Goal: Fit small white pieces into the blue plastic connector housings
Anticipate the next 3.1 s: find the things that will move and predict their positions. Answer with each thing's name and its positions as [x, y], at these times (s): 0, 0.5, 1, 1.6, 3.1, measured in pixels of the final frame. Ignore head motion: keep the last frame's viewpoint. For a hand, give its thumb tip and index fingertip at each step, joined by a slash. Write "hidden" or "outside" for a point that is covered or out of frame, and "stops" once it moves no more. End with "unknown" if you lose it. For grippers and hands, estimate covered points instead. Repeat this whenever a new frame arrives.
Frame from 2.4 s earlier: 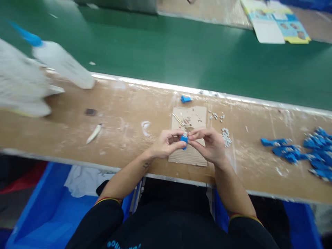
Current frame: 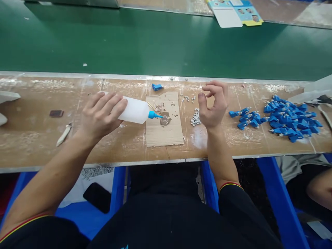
white squeeze bottle with blue nozzle: [128, 109] [137, 106] [140, 104] [138, 103] [151, 73]
left hand: [126, 116]/[126, 104] [138, 107]/[130, 97] [139, 108]/[133, 97] [140, 109]/[133, 99] unknown
right hand: [201, 95]/[201, 92] [208, 98]/[207, 96] [209, 98]/[207, 95] [204, 98]/[201, 98] [156, 99]/[146, 51]

